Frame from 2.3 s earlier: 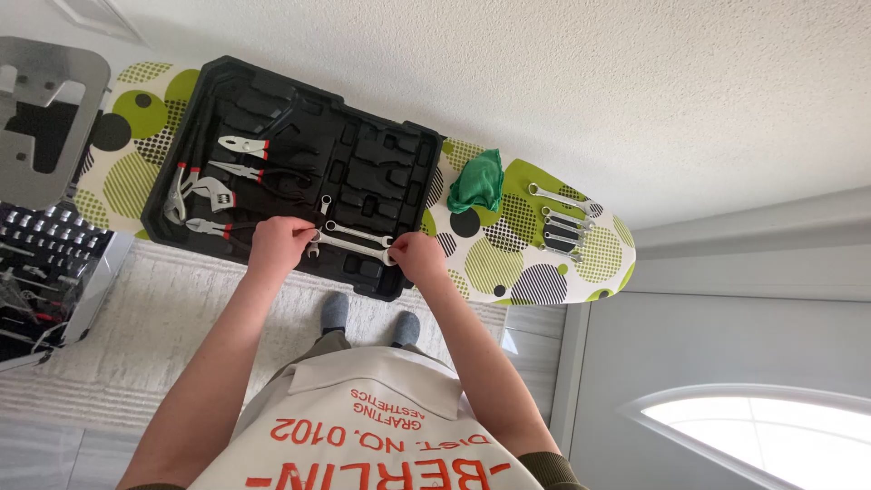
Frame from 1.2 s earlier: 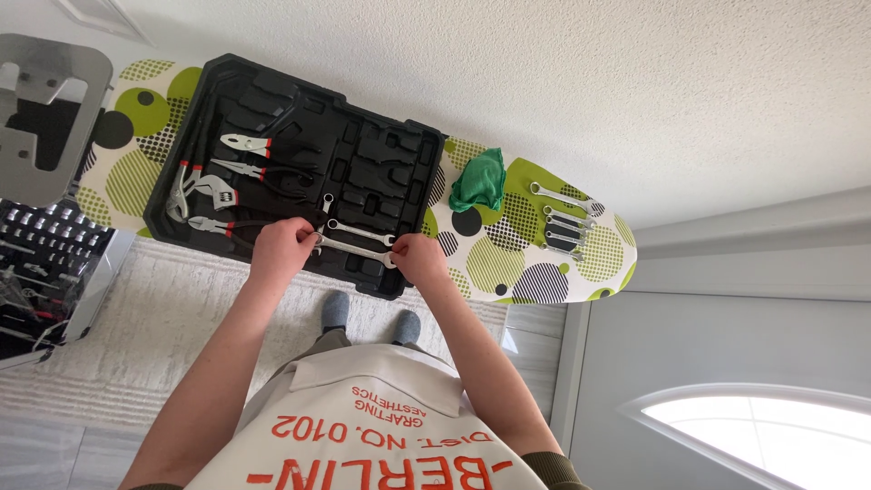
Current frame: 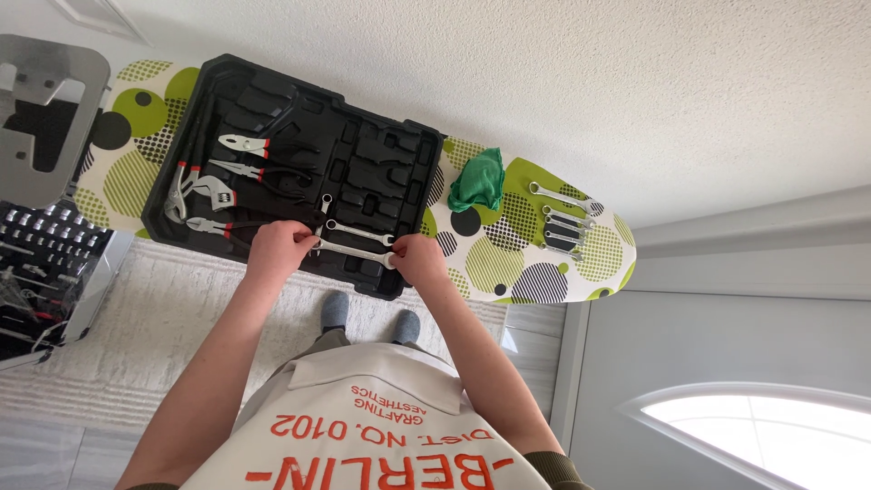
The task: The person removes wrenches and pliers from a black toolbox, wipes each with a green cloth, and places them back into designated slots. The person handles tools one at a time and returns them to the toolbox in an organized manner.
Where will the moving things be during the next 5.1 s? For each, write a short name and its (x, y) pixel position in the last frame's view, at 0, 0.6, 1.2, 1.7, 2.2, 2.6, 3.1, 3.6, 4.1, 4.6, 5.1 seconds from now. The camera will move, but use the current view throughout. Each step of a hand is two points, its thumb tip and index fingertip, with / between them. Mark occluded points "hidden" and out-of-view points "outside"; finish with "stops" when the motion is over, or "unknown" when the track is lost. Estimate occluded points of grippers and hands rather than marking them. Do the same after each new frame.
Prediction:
large silver combination wrench: (351, 252) (347, 248) (345, 253) (346, 254) (344, 255) (367, 258) stops
left hand: (315, 240)/(312, 235) (309, 233)/(308, 227) (305, 235)/(307, 230) (306, 237)/(307, 231) (307, 236)/(305, 230) (317, 229)/(317, 223) (334, 228)/(335, 227) (346, 221)/(350, 221) (375, 214)/(373, 215) (425, 213)/(422, 214) (454, 225)/(451, 221)
right hand: (395, 259)/(395, 248) (392, 258)/(388, 247) (389, 263)/(387, 252) (389, 263)/(387, 252) (388, 257)/(387, 249) (396, 247)/(394, 243) (398, 251)/(394, 243) (413, 245)/(411, 239) (430, 231)/(431, 227) (469, 229)/(469, 226) (474, 233)/(473, 229)

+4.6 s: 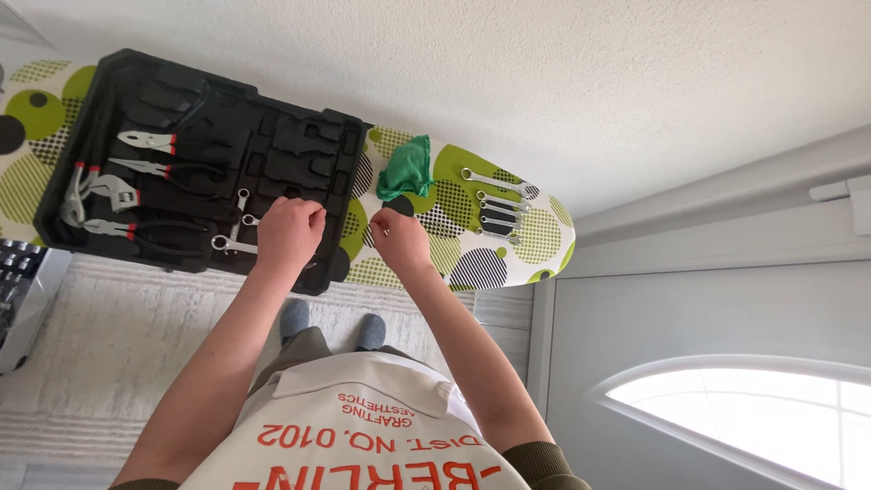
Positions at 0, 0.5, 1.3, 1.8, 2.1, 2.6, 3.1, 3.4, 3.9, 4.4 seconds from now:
small silver combination wrench: (498, 235) (498, 235) (498, 235) (498, 235) (498, 235) (498, 235) (473, 251) (465, 256) (440, 242) (374, 241)
left hand: (321, 213)/(319, 214) (352, 224)/(350, 220) (343, 222)/(345, 218) (383, 225)/(382, 226) (426, 230)/(421, 230) (471, 237)/(467, 240) (475, 251)/(476, 240) (468, 255)/(465, 253) (434, 253)/(429, 240) (363, 246)/(359, 239)
right hand: (372, 228)/(373, 225) (377, 231)/(376, 227) (373, 218)/(378, 221) (403, 222)/(405, 227) (443, 225)/(443, 228) (490, 249)/(491, 239) (494, 259)/(494, 251) (485, 260)/(491, 256) (462, 240)/(459, 233) (395, 237)/(395, 230)

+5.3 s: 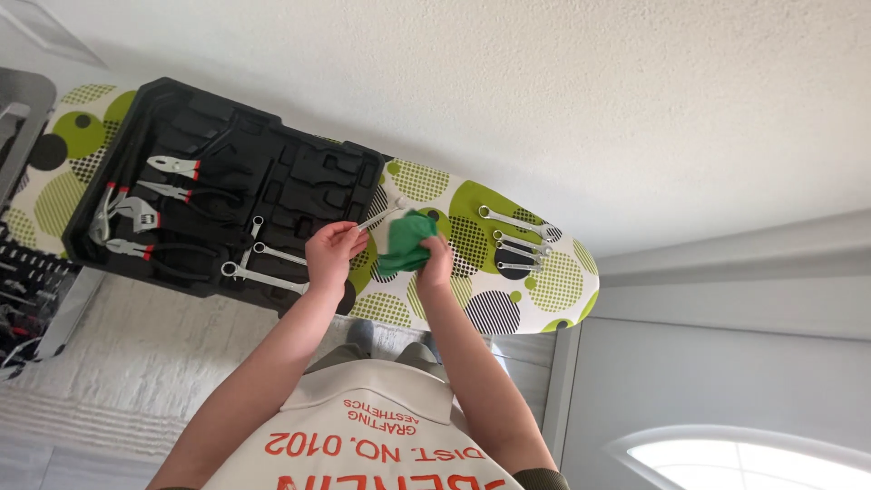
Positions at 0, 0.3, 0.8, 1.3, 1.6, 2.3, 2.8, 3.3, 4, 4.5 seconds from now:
small silver combination wrench: (377, 218) (393, 227) (404, 241) (421, 248) (417, 242) (399, 225) (402, 235) (407, 233) (402, 232) (405, 216)
green cloth: (406, 241) (395, 241) (426, 231) (448, 232) (438, 236) (400, 238) (427, 219) (438, 212) (412, 229) (405, 230)
left hand: (360, 228)/(357, 224) (389, 240)/(385, 236) (398, 249)/(394, 242) (412, 260)/(410, 254) (407, 255)/(403, 248) (382, 242)/(382, 234) (389, 245)/(390, 233) (400, 245)/(400, 234) (397, 235)/(391, 233) (388, 231)/(384, 229)
right hand: (418, 246)/(420, 235) (380, 233)/(403, 226) (422, 215)/(441, 221) (451, 220)/(459, 224) (451, 225)/(444, 233) (386, 238)/(397, 228) (418, 212)/(435, 207) (438, 204)/(444, 203) (399, 221)/(416, 219) (395, 221)/(413, 225)

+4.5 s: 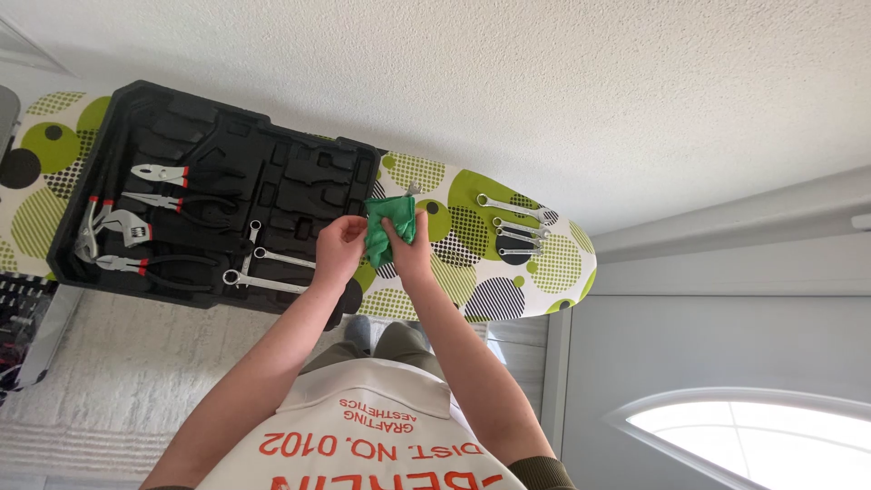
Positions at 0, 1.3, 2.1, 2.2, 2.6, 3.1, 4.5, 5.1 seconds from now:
small silver combination wrench: (389, 211) (385, 245) (364, 240) (362, 241) (357, 242) (361, 241) (352, 247) (332, 241)
green cloth: (389, 225) (398, 218) (402, 215) (400, 215) (390, 205) (384, 206) (347, 205) (347, 205)
left hand: (374, 227)/(369, 226) (373, 254)/(374, 251) (346, 262)/(347, 263) (345, 262)/(346, 262) (340, 265)/(343, 266) (343, 266)/(346, 267) (338, 268)/(339, 266) (317, 265)/(319, 263)
right hand: (380, 217)/(399, 219) (411, 210)/(429, 206) (426, 200)/(446, 195) (424, 199)/(443, 196) (411, 192)/(434, 183) (403, 203)/(436, 173) (366, 229)/(366, 228) (354, 223)/(353, 218)

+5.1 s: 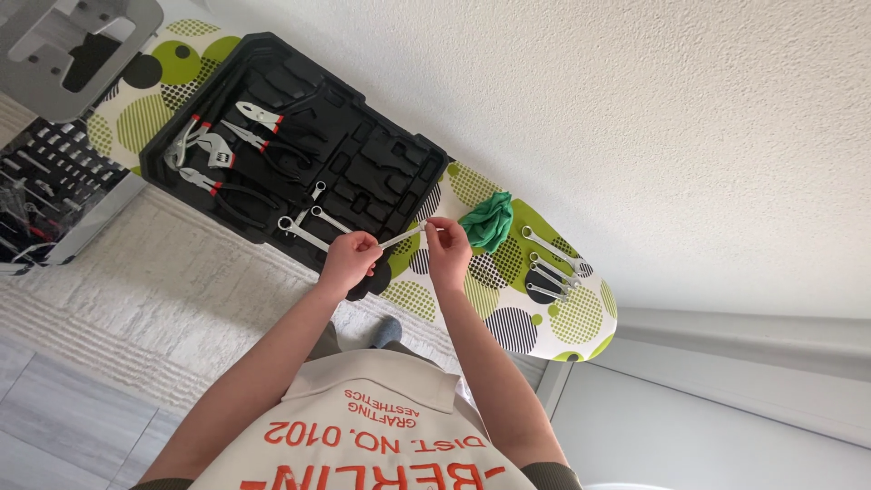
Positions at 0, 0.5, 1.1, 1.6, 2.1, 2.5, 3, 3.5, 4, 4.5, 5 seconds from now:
small silver combination wrench: (401, 235) (382, 230) (366, 225) (356, 214) (360, 217) (373, 235) (382, 241) stops
left hand: (379, 254)/(381, 252) (357, 246)/(358, 248) (339, 231)/(342, 232) (325, 209)/(329, 210) (331, 205)/(334, 200) (350, 221)/(351, 219) (358, 223)/(359, 223) (359, 226)/(360, 226) (357, 224)/(358, 223) stops
right hand: (428, 226)/(428, 221) (409, 222)/(415, 214) (397, 223)/(399, 212) (386, 223)/(389, 214) (389, 232)/(393, 227) (401, 251)/(404, 248) stops

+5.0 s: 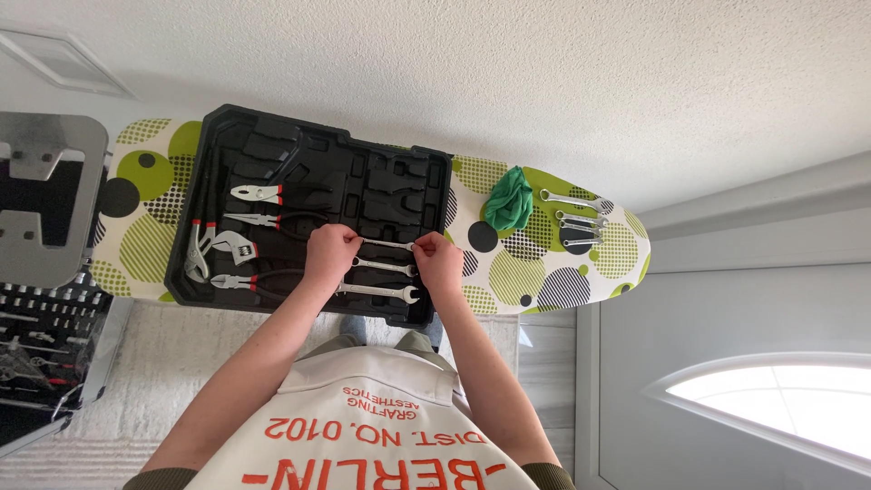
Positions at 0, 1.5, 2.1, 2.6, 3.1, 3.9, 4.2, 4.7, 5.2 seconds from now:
small silver combination wrench: (385, 242) (385, 241) (388, 240) (397, 239) (405, 238) stops
left hand: (360, 240)/(358, 237) (362, 241)/(360, 236) (361, 239)/(359, 233) (383, 231)/(378, 237) (393, 234)/(389, 245) (405, 241)/(399, 251) (428, 238)/(424, 249) (470, 241)/(463, 254) (491, 242)/(485, 255)
right hand: (416, 248)/(418, 244) (417, 249)/(420, 243) (421, 252)/(422, 243) (432, 246)/(433, 245) (438, 245)/(438, 244) (447, 245)/(448, 244) (467, 242)/(469, 241) (507, 244)/(507, 242) (527, 245)/(527, 243)

